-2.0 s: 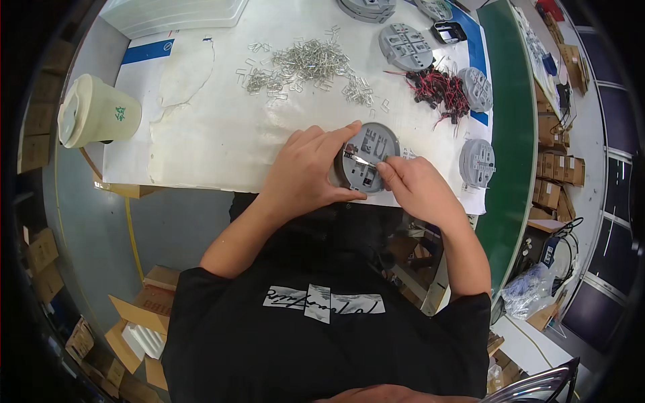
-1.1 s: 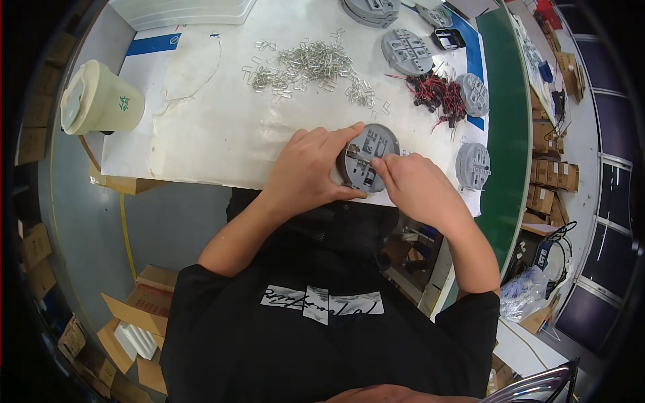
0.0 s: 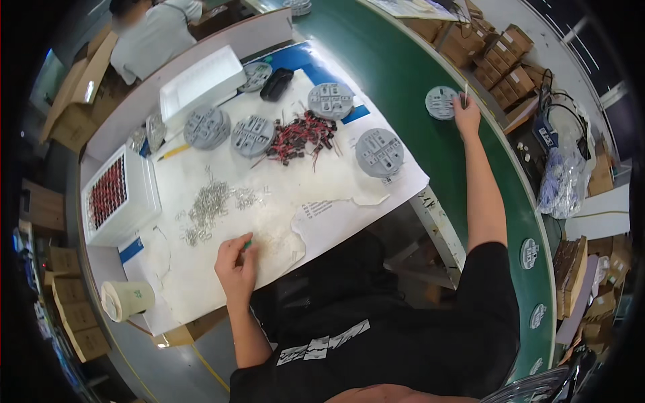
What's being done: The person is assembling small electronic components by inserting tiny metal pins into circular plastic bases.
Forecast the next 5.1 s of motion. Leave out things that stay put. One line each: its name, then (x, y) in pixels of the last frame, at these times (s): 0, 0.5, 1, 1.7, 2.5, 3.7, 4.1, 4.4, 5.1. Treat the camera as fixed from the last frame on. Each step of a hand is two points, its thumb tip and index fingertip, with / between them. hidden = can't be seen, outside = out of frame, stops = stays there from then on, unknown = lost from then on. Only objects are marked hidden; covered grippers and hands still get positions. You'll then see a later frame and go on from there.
round gray plastic base: (440, 103) (439, 171) stops
round gray plastic base: (380, 151) (373, 149) (373, 151) (262, 244) (256, 245) (265, 243) stops
flat screwdriver with brown handle: (465, 98) (385, 167) (409, 160) (282, 169) (272, 189) (276, 193) (276, 196) (275, 198) (297, 174)
small green block: (247, 245) hidden hidden (246, 230) (244, 231) (244, 230) (243, 229) (243, 229) (257, 225)
left hand: (249, 246)/(247, 236) (244, 244)/(242, 233) (244, 248)/(243, 239) (284, 265)/(252, 228) (282, 265)/(250, 229) (282, 265)/(252, 228) (279, 264)/(252, 229) (279, 264)/(251, 228) (263, 231)/(256, 219)
right hand: (453, 95)/(460, 91) (382, 181)/(385, 169) (396, 169)/(397, 162) (280, 188)/(280, 179) (273, 212)/(275, 196) (273, 216)/(277, 212) (271, 217)/(277, 214) (268, 220)/(276, 216) (284, 179)/(285, 188)

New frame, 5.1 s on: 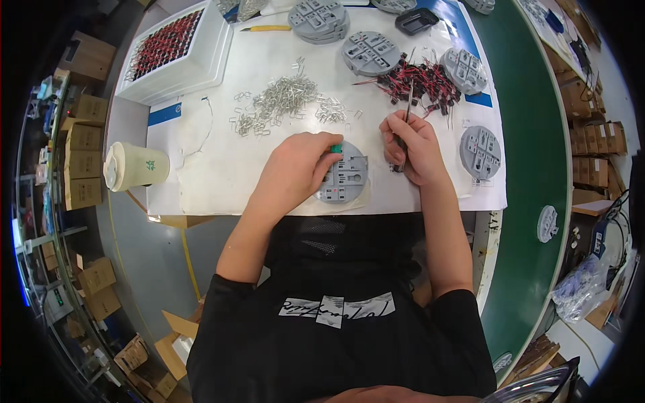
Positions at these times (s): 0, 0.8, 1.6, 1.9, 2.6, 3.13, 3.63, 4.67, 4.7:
round gray plastic base: (339, 172) (333, 167) (324, 169) (323, 170) (321, 170) (322, 171) (323, 171) (546, 136) (546, 134)
flat screwdriver with brown handle: (406, 121) (399, 133) (362, 176) (363, 179) (355, 173) (358, 175) (354, 174) (553, 136) (561, 138)
small green block: (336, 148) (355, 169) (355, 169) (355, 169) hidden hidden hidden (303, 159) (302, 161)
left hand: (337, 158)/(338, 141) (342, 200)/(333, 135) (340, 202)/(324, 143) (340, 203)/(324, 143) (342, 200)/(325, 141) (341, 201)/(325, 143) (340, 201)/(323, 142) (294, 154)/(298, 139) (294, 155)/(298, 140)
right hand: (390, 118)/(384, 127) (400, 134)/(386, 144) (362, 178)/(380, 185) (361, 179)/(380, 188) (350, 174)/(372, 186) (357, 174)/(381, 186) (352, 177)/(373, 187) (524, 129)/(540, 121) (547, 129)/(559, 126)

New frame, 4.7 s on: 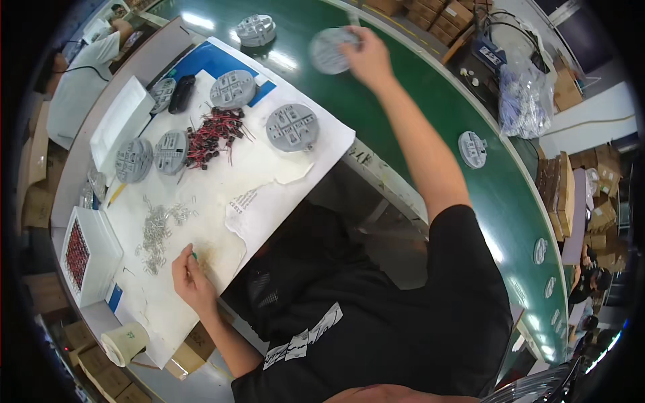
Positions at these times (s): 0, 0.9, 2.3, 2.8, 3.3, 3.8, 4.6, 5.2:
round gray plastic base: (334, 50) (385, 136) stops
round gray plastic base: (292, 128) (226, 228) (198, 251) (198, 251) (212, 243) stops
flat screwdriver with brown handle: (357, 35) (258, 192) (223, 208) (246, 203) (255, 212) (262, 229) (256, 204) (219, 167)
small green block: (195, 256) (201, 230) (209, 253) (213, 249) (205, 227) (205, 228) (205, 226) hidden
small black component with red and black wires: (309, 149) hidden (218, 235) (229, 227) (246, 223) (243, 224) (237, 227) (237, 227)
left hand: (193, 256)/(187, 244) (240, 252)/(208, 221) (225, 251)/(219, 248) (225, 243)/(221, 245) (239, 243)/(216, 230) (249, 248)/(211, 224) (250, 249)/(212, 225) (243, 251)/(211, 230)
right hand: (337, 45)/(347, 29) (255, 199)/(247, 196) (228, 242)/(212, 231) (242, 228)/(233, 220) (258, 218)/(246, 215) (266, 224)/(255, 223) (248, 215)/(235, 209) (219, 191)/(219, 185)

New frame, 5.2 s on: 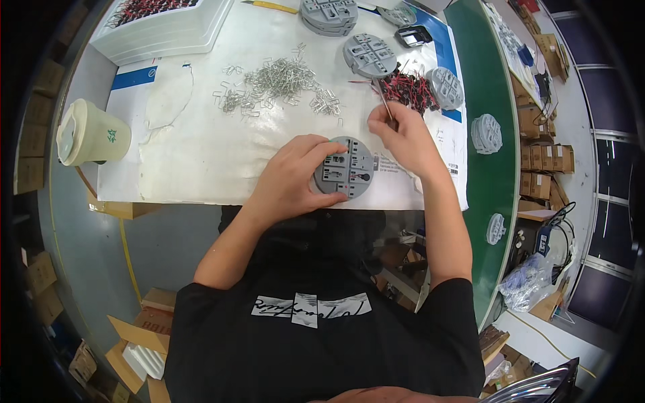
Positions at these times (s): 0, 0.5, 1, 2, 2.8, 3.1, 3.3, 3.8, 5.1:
round gray plastic base: (344, 168) (345, 167) (344, 168) (345, 167) (357, 169) (358, 162) (346, 172) (344, 167) (345, 166)
flat screwdriver with brown handle: (390, 117) (377, 125) (382, 132) (379, 131) (399, 141) (406, 142) (379, 166) (357, 177) (355, 176)
small green block: hidden hidden hidden (335, 141) (358, 163) (365, 171) stops
left hand: (340, 195)/(339, 151) (340, 193)/(342, 150) (338, 194)/(341, 149) (334, 153)/(335, 132) (337, 193)/(367, 150) (340, 192)/(354, 138) (334, 200)/(334, 133) (339, 202)/(335, 133) (339, 203)/(337, 134)
right hand: (367, 129)/(369, 124) (357, 137)/(370, 138) (358, 144)/(362, 143) (361, 130)/(358, 137) (407, 124)/(387, 120) (415, 137)/(394, 140) (381, 166)/(377, 173) (356, 176)/(374, 187) (354, 175)/(373, 185)

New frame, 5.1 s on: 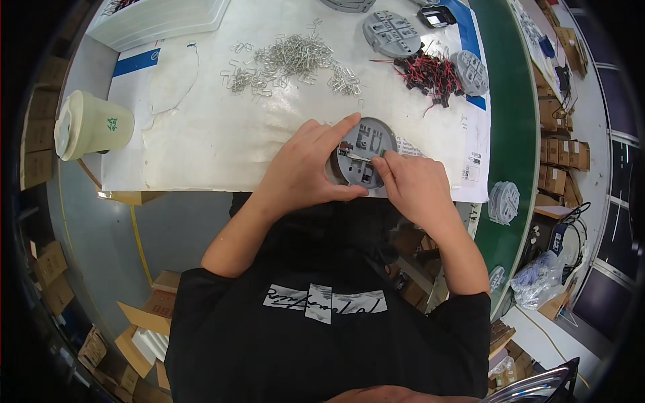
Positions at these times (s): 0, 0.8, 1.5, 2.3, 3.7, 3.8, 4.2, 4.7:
round gray plastic base: (365, 152) (364, 154) (364, 152) (376, 153) (529, 194) stops
round gray plastic base: (505, 201) (505, 201) (505, 201) (505, 201) (508, 188) (498, 159) (479, 140) (378, 155)
round gray plastic base: hidden hidden hidden hidden (494, 186) (479, 155) (470, 141) (470, 141)
flat screwdriver with brown handle: (374, 162) (367, 161) (366, 159) hidden hidden hidden hidden (397, 163)
small green block: (384, 153) (384, 153) (384, 153) (384, 153) hidden hidden (334, 149) (331, 116)
left hand: (357, 191)/(357, 117) (360, 190)/(358, 116) (359, 190)/(358, 115) (341, 174)/(343, 126) (318, 139)/(329, 130) (319, 139)/(328, 129) (327, 152)/(333, 138) (341, 180)/(348, 117)
right hand: (374, 161)/(393, 173) (370, 163)/(394, 175) (367, 164)/(392, 173) (370, 187)/(384, 171) (471, 200)/(506, 183) (462, 175)/(496, 148) (468, 171)/(478, 156) (396, 162)/(393, 153)

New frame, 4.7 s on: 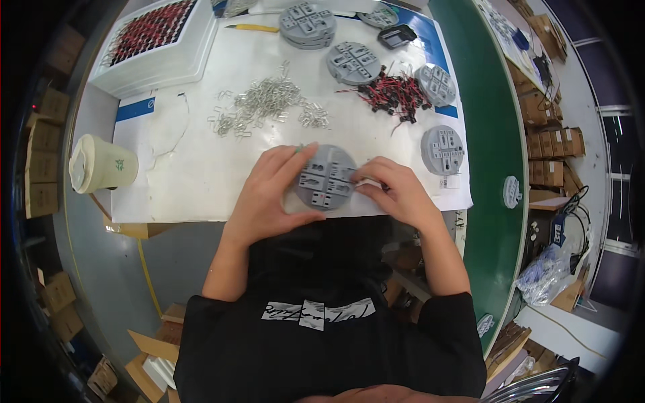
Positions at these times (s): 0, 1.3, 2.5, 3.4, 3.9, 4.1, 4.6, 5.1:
flat screwdriver with brown handle: (371, 182) (361, 125) (363, 133) (350, 137) (352, 134) (348, 133) (351, 134) (359, 140)
right hand: (370, 182)/(365, 174) (342, 145)/(354, 130) (341, 150)/(347, 152) (333, 155)/(336, 156) (333, 154)/(338, 156) (332, 155)/(338, 158) (337, 155)/(342, 159) (334, 155)/(344, 161)

